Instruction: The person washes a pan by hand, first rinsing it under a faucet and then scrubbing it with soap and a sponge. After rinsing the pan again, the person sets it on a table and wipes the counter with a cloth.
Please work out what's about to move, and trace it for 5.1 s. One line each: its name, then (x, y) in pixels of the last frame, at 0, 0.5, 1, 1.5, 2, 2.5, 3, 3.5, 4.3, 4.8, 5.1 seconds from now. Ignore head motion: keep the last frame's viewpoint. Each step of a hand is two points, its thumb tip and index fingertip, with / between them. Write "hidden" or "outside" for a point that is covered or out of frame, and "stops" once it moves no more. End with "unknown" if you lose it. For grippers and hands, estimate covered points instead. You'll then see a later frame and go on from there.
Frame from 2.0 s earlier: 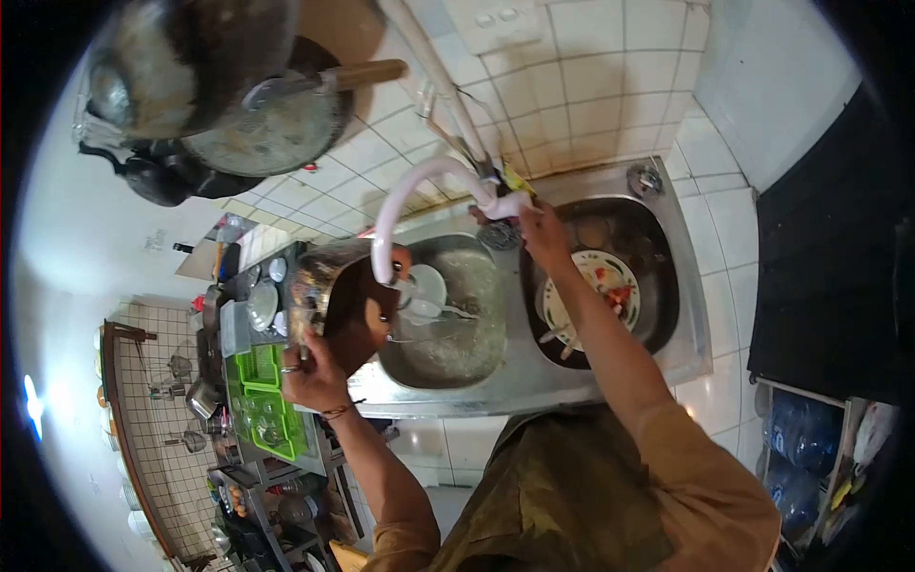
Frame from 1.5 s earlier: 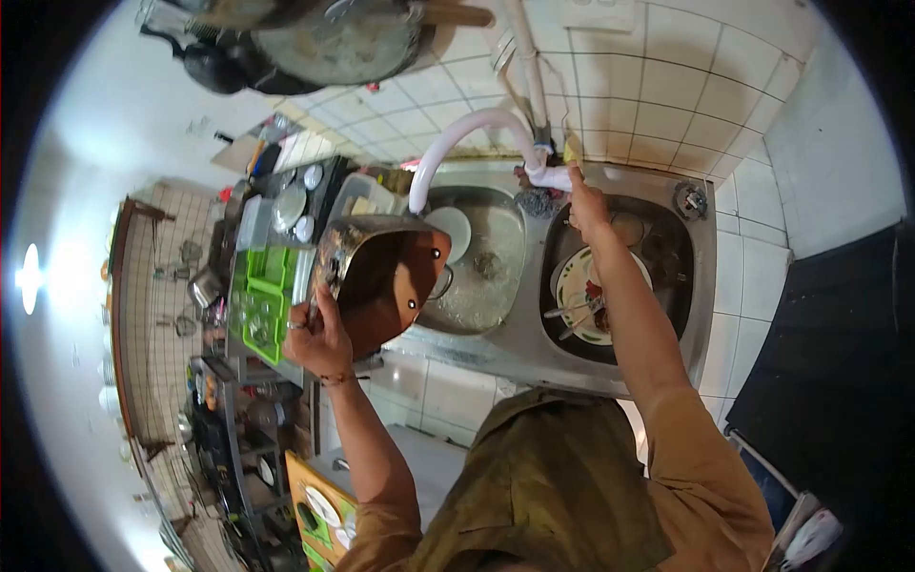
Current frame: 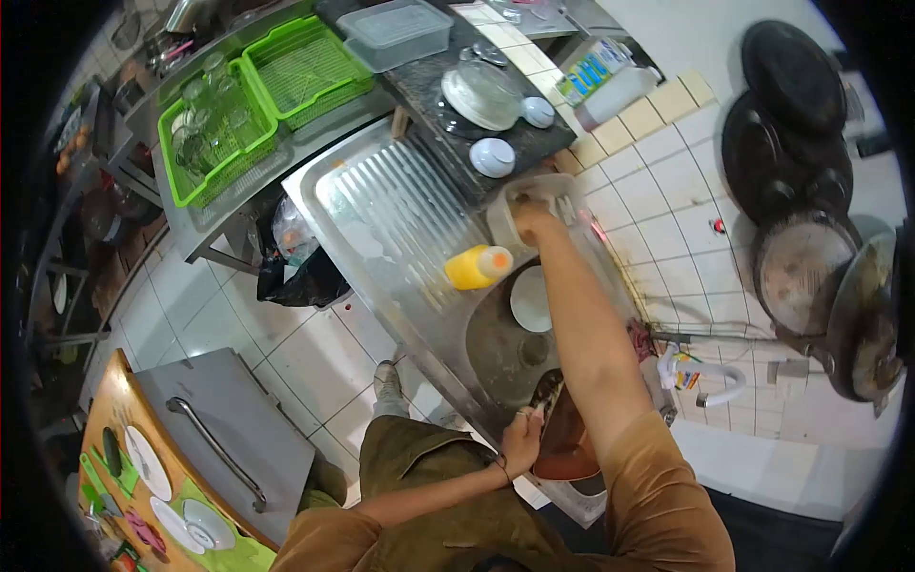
square copper pan: (565, 429) (570, 421) (569, 422) (578, 427) (592, 424) (587, 436) (581, 433) (588, 439) stops
soapy yellow-green sponge: (523, 206) (539, 208) (528, 208) (617, 365) (545, 450) (559, 400) (568, 414) (541, 429) (546, 435) (548, 461) (570, 469)
right hand: (512, 215)/(521, 205) (530, 221)/(537, 210) (524, 221)/(526, 200) (617, 353)/(618, 344) (548, 447)/(538, 438) (552, 418)/(554, 402) (562, 422)/(561, 416) (540, 427)/(542, 424) (551, 427)/(540, 414) (548, 471)/(546, 460) (567, 478)/(561, 467)

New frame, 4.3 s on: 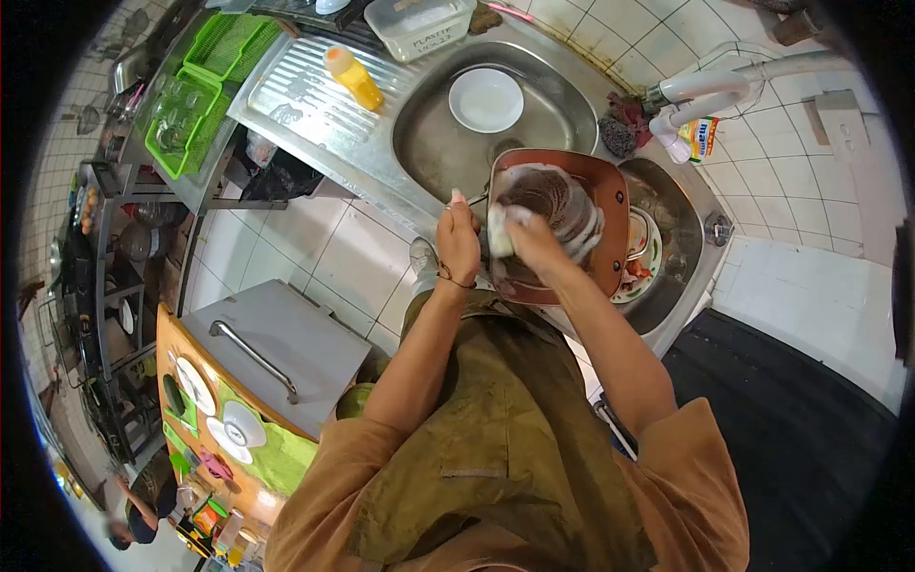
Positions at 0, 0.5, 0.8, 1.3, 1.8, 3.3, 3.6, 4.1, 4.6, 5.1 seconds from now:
square copper pan: (558, 226) (562, 225) (560, 225) (557, 233) (563, 250) (545, 236) (550, 237) (555, 236) (559, 238) (570, 236)
soapy yellow-green sponge: (503, 229) (502, 257) (566, 282) (569, 278) (517, 184) (610, 186) (558, 274) (538, 196) (575, 226) (533, 295)
left hand: (459, 195)/(475, 217) (465, 185)/(482, 211) (461, 182)/(477, 212) (459, 199)/(471, 221) (469, 215)/(469, 225) (469, 198)/(468, 211) (468, 195)/(468, 210) (468, 198)/(466, 212) (475, 191)/(473, 211) (490, 177)/(481, 196)
right hand: (498, 213)/(493, 206) (499, 269)/(504, 259) (558, 293)/(557, 283) (562, 288)/(568, 275) (502, 195)/(516, 186) (597, 213)/(600, 199) (570, 266)/(569, 255) (542, 211)/(545, 204) (562, 244)/(573, 217) (538, 308)/(533, 299)

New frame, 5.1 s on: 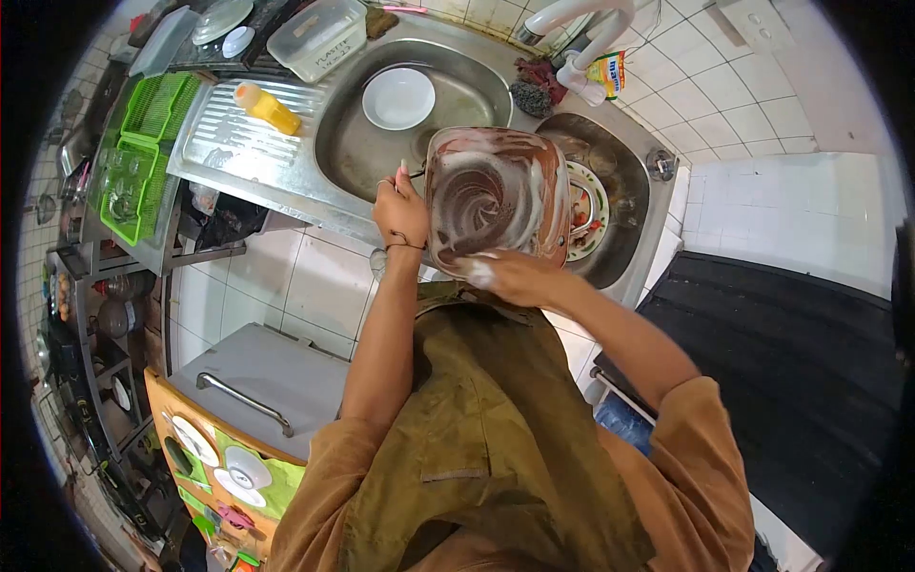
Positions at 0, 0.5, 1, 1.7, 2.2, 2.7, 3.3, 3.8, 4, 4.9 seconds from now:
square copper pan: (496, 202) (499, 207) (479, 207) (481, 196) (483, 179) (493, 183) (490, 181) (488, 189) (495, 190) (483, 182)
soapy yellow-green sponge: (476, 269) (559, 196) (561, 183) (574, 193) (565, 203) (571, 188) (550, 258) (578, 143) (557, 132) (616, 139)
left hand: (403, 165)/(401, 186) (413, 160)/(409, 171) (389, 166)/(386, 180) (383, 178)/(383, 189) (436, 95)/(425, 102) (495, 84)/(485, 69) (409, 229)/(427, 242) (397, 189)/(404, 211) (403, 177)/(406, 202) (395, 173)/(408, 201)
right hand: (483, 280)/(478, 273) (555, 238)/(559, 232) (565, 197)/(568, 173) (576, 182)/(581, 179) (559, 202)/(576, 200) (559, 201)/(575, 185) (545, 247)/(553, 243) (573, 139)/(577, 148) (560, 132)/(566, 143) (595, 137)/(603, 136)

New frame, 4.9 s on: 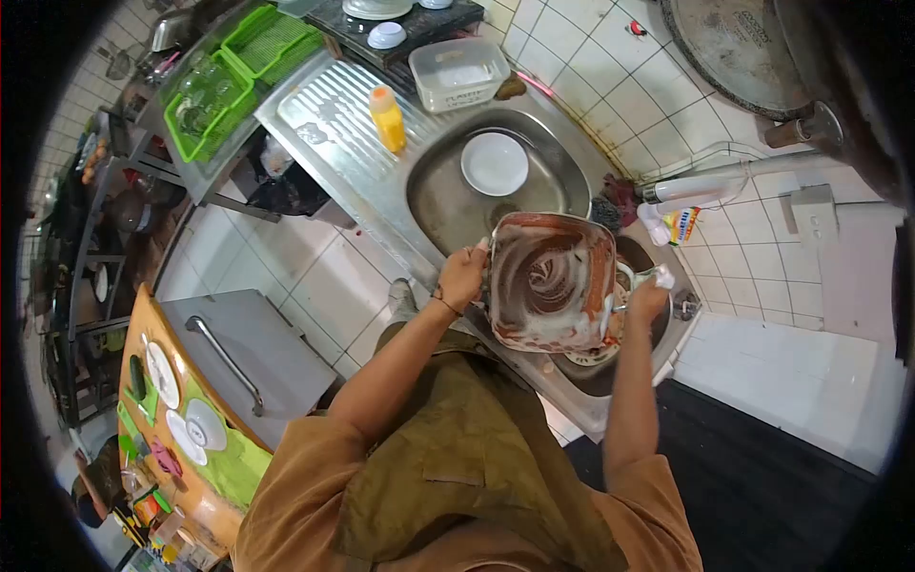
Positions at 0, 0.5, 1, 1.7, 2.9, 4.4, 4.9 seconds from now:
square copper pan: (552, 282) (548, 279) (553, 286) (555, 293) (560, 288) (545, 300) (548, 300)
soapy yellow-green sponge: (662, 277) (531, 280) (554, 255) (520, 242) (514, 286) (533, 323) (542, 333)
left hand: (482, 242)/(482, 270) (473, 242)/(478, 266) (484, 246)/(483, 264) (485, 251)/(484, 270) (489, 258)/(489, 280) (483, 261)/(483, 275) (486, 267)/(484, 268)
right hand: (646, 270)/(652, 270) (530, 281)/(536, 267) (542, 264)/(543, 253) (521, 250)/(523, 249) (508, 288)/(509, 274) (528, 329)/(534, 322) (532, 342)/(541, 326)

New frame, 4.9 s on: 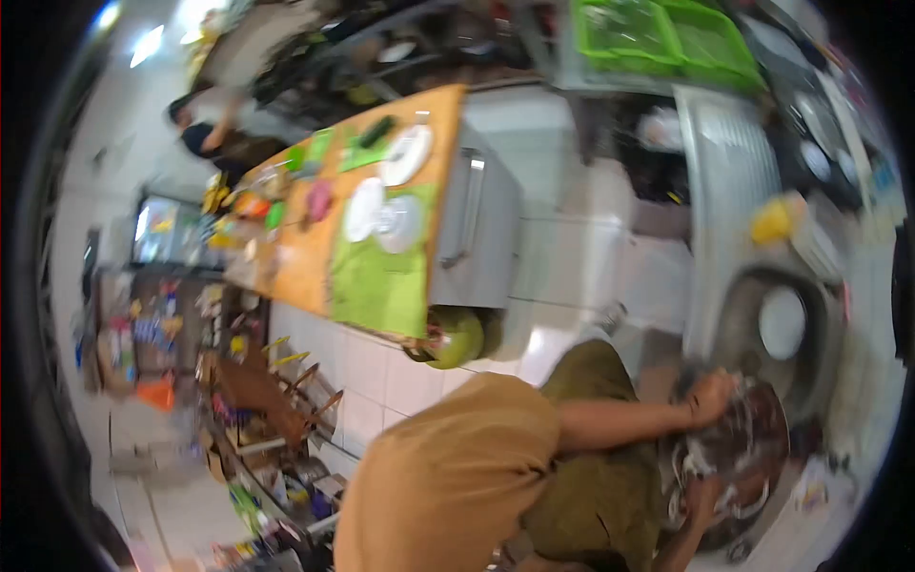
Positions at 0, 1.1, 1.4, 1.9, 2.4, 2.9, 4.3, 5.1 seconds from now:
square copper pan: (729, 450) (731, 461) (730, 464) (729, 458) (730, 458) (722, 461) (757, 460) (732, 451)
soapy yellow-green sponge: (696, 465) (730, 474) (753, 469) (766, 460) (765, 437) (776, 448) (713, 444) (697, 505)
left hand: (729, 385)/(724, 384) (746, 388)/(729, 388) (748, 390)/(732, 389) (742, 385)/(726, 384) (742, 391)/(725, 389) (736, 392)/(719, 394) (767, 382)/(749, 397) (759, 376)/(743, 374)
right hand: (687, 463)/(699, 459) (701, 480)/(700, 482) (732, 487)/(735, 487) (758, 464)/(759, 464) (767, 440)/(772, 445) (779, 441)/(786, 450) (716, 448)/(722, 438) (692, 515)/(699, 508)

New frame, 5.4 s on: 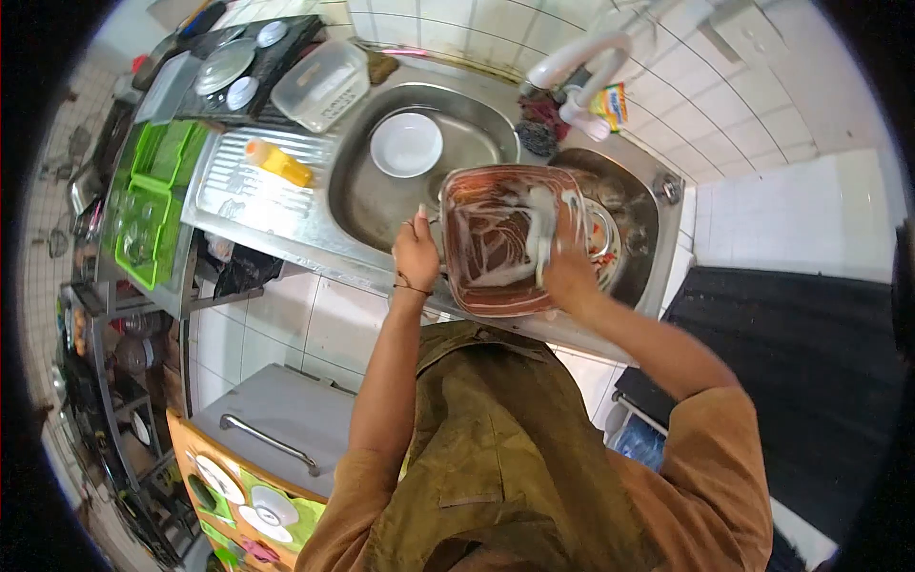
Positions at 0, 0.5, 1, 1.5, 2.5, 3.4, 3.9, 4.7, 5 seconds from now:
square copper pan: (513, 239) (511, 244) (511, 245) (513, 245) (457, 250) (447, 199) (432, 193) (380, 177) (396, 190)
soapy yellow-green sponge: (555, 243) (489, 273) (465, 217) (487, 207) (332, 66) stops
left hand: (423, 210)/(423, 228) (418, 226)/(427, 244) (418, 227)/(428, 251) (420, 222)/(429, 246) (420, 215)/(419, 226) (353, 170)/(355, 194) (341, 165)/(345, 186) (307, 132)/(312, 168) (301, 142)/(293, 162)
right hand: (545, 263)/(546, 245) (493, 265)/(498, 264) (473, 221)/(478, 224) (482, 228)/(488, 226) (315, 80)/(316, 47) (602, 125)/(593, 137) (490, 135)/(494, 143) (456, 157)/(460, 150) (479, 170)/(480, 170)

